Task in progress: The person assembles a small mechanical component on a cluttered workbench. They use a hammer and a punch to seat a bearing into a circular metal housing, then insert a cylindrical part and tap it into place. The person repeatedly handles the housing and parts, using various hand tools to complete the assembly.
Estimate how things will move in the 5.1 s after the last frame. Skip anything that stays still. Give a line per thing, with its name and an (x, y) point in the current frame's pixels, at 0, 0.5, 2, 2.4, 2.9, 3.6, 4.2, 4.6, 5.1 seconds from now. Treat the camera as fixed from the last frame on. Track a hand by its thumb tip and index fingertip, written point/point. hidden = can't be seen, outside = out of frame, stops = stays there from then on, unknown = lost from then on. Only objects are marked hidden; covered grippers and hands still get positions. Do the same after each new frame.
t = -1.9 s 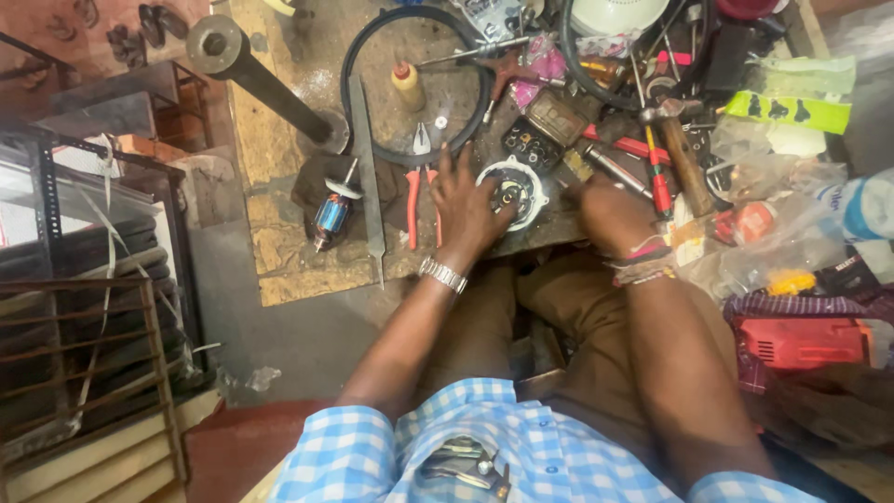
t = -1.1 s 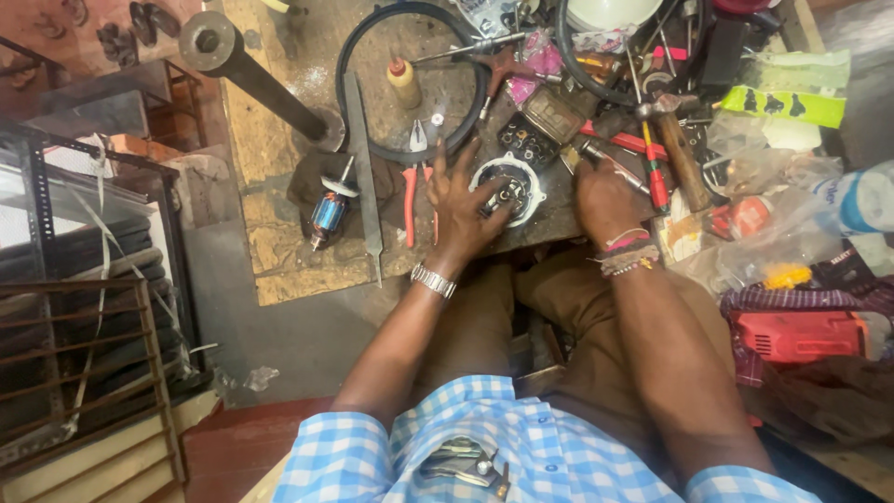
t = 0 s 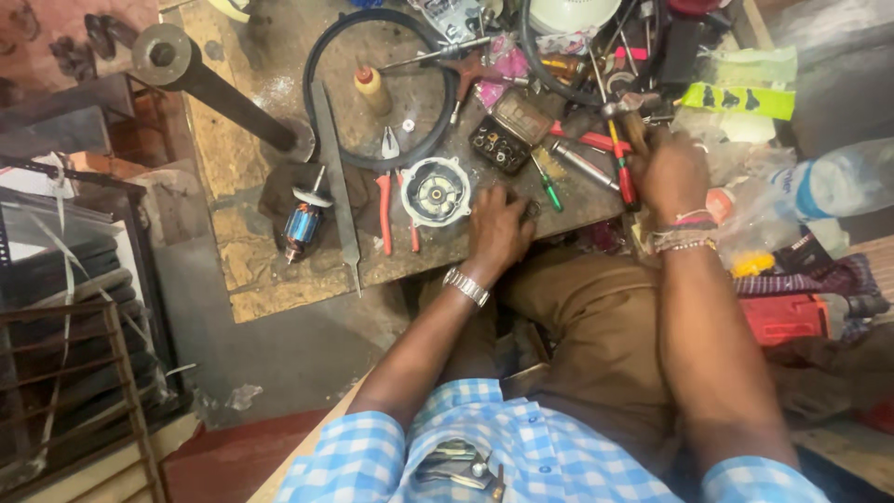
wooden-handled ball-peen hammer: (637, 131) (638, 123) (655, 136) stops
steel cylindrical punch: (585, 166) (585, 166) (611, 124) (568, 154) (550, 161) (552, 168) (544, 165) (540, 165) (568, 163)
right hand: (637, 148)/(654, 135) (642, 143)/(649, 111) (585, 146)/(606, 121) (555, 170)/(583, 112) (538, 179)/(556, 130) (538, 181)/(556, 141) (536, 180)/(548, 141) (536, 178)/(549, 141) (553, 171)/(571, 133)

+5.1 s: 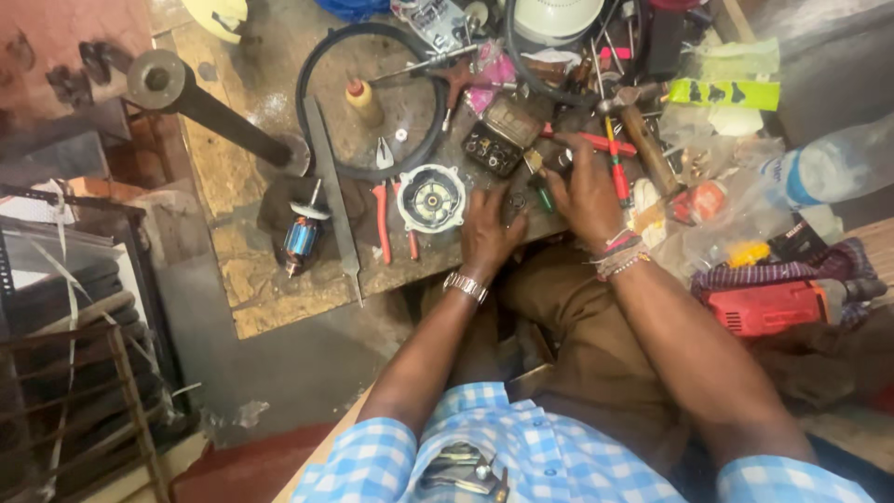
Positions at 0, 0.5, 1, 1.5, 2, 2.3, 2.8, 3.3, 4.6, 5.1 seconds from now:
steel cylindrical punch: (559, 162) (547, 163) (543, 165) (545, 166) (546, 163) (535, 165) (532, 171) (531, 166) (518, 175) (546, 152)
right hand: (545, 171)/(561, 132) (537, 175)/(549, 137) (530, 179)/(539, 144) (531, 181)/(540, 146) (530, 180)/(540, 144) (532, 176)/(543, 140) (530, 179)/(541, 145) (531, 175)/(540, 139) (518, 182)/(521, 147) (535, 168)/(546, 134)

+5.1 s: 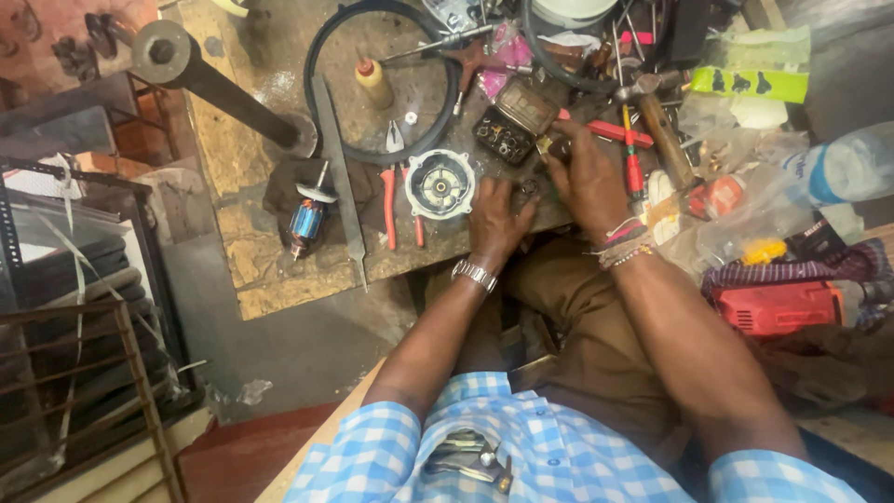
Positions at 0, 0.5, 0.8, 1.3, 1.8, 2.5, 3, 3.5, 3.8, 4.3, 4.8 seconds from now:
round silver metal housing: (440, 184) (440, 184) (440, 184) (440, 184) (440, 184) (440, 184) (440, 184) (440, 184) (442, 186) (448, 196) (512, 205)
steel cylindrical punch: (557, 147) (556, 151) (553, 151) (534, 162) (595, 116) (628, 117) (580, 152) stops
small dark bearing ring: (525, 191) (523, 197) (523, 195) (520, 195) (523, 192) (523, 191) (528, 189) (507, 242) (418, 258) (399, 211) (482, 239)
left hand: (536, 203)/(515, 189) (536, 203)/(518, 182) (536, 201)/(517, 180) (532, 201)/(515, 179) (534, 201)/(519, 175) (535, 194)/(518, 174) (535, 198)/(519, 176) (520, 249)/(508, 221) (439, 255)/(422, 242) (426, 205)/(408, 195) (503, 241)/(490, 221)
right hand: (545, 162)/(558, 128) (547, 162)/(560, 126) (544, 166)/(554, 129) (532, 173)/(536, 136) (586, 138)/(616, 88) (612, 124)/(642, 94) (600, 173)/(598, 169) (512, 204)/(501, 173) (478, 217)/(460, 202) (472, 206)/(483, 183) (551, 215)/(552, 186)

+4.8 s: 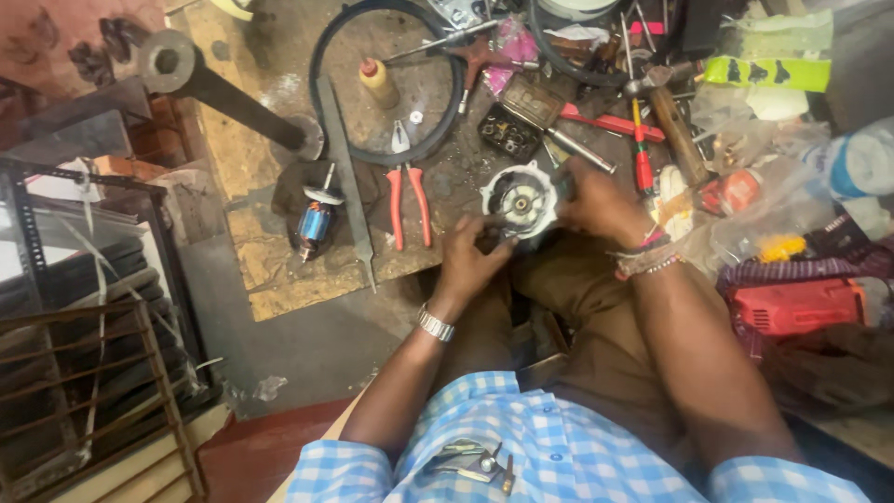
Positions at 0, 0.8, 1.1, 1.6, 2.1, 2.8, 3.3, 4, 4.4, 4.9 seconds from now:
round silver metal housing: (520, 201) (540, 200) stops
wooden-handled ball-peen hammer: (672, 120) (672, 120) (672, 120) (672, 120) (672, 120) (672, 120) (674, 108) (657, 116) (648, 105) (648, 105)
red and yellow screwdriver: (641, 149) (641, 149) (641, 149) (641, 149) (641, 149) (641, 149) (641, 149) (687, 134) (732, 113) (725, 170)
small dark bearing ring: (489, 238) (531, 203) (525, 202) (529, 203) (536, 199) stops
left hand: (510, 238)/(497, 218) (532, 215)/(532, 198) (527, 212)/(524, 200) (531, 212)/(526, 195) (501, 206)/(493, 181) (350, 244)/(345, 224) (346, 256)/(342, 238) (341, 250)/(331, 254) (358, 233)/(337, 222) (555, 230)/(513, 161)
right hand: (559, 211)/(560, 181) (578, 189)/(577, 159) (578, 186)/(579, 163) (576, 188)/(576, 165) (583, 178)/(588, 158) (581, 178)/(594, 158) (633, 149)/(636, 130) (669, 145)/(681, 129) (687, 120)/(731, 106) (693, 147)/(789, 113)

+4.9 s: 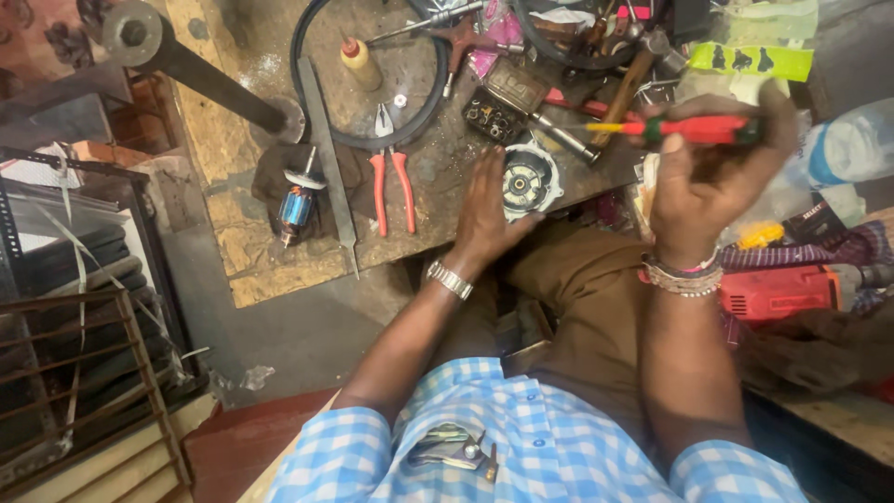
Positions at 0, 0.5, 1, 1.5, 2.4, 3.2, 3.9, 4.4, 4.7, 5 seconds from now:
red and yellow screwdriver: (677, 129) (608, 142) (623, 138) (601, 131) (538, 133) (548, 131) (546, 123) (545, 118) (542, 127) (542, 135)
short dark metal socket: hidden hidden hidden hidden hidden hidden hidden (592, 21) (681, 4) (644, 96)
left hand: (539, 216)/(497, 145) (530, 214)/(492, 137) (530, 216)/(494, 137) (530, 216)/(497, 138) (543, 148)/(546, 97) (547, 165)/(566, 108) (532, 158)/(544, 101) (538, 156)/(543, 97) (538, 149)/(539, 91) (538, 150)/(546, 91)
right hand: (674, 129)/(767, 93) (610, 148)/(653, 97) (614, 142)/(673, 95) (597, 139)/(653, 87) (681, 85)/(738, 28) (613, 77)/(616, 60) (556, 68)/(567, 65) (567, 24)/(610, 1) (642, 17)/outside (605, 107)/(663, 52)

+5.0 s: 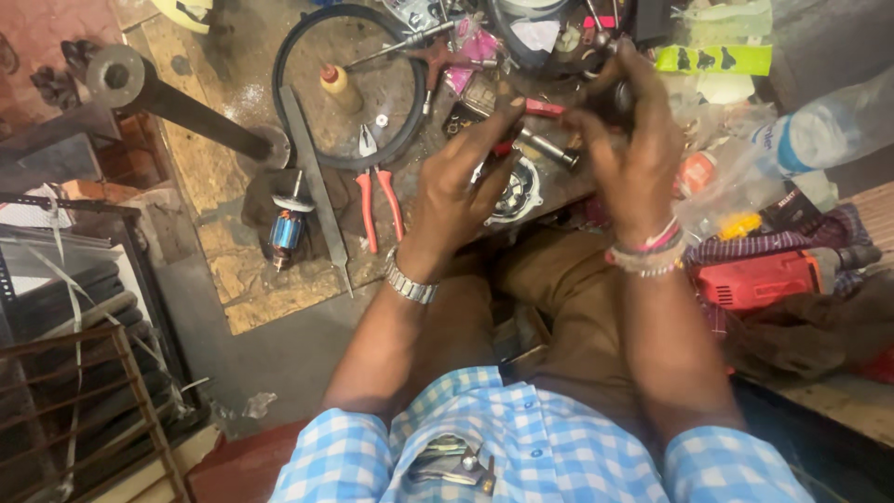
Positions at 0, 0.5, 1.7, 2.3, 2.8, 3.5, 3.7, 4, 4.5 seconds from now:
wooden-handled ball-peen hammer: (592, 91) (592, 91) (592, 91) (592, 91) (619, 77) (624, 103) (558, 137) (585, 137) (617, 155)
short dark metal socket: (609, 101) (552, 134) (543, 139) (616, 70) (594, 69) (594, 69) (594, 69) hidden hidden
left hand: (513, 159)/(514, 103) (512, 159)/(510, 102) (515, 178)/(516, 150) (514, 181)/(523, 157) (512, 175)/(516, 157) (513, 180)/(513, 164) stops
right hand: (574, 114)/(622, 58) (529, 150)/(553, 98) (537, 148)/(522, 86) (607, 106)/(612, 61) (603, 105)/(632, 53) (652, 163)/(663, 108) (616, 186)/(606, 129) (627, 193)/(630, 136) (664, 214)/(674, 155)

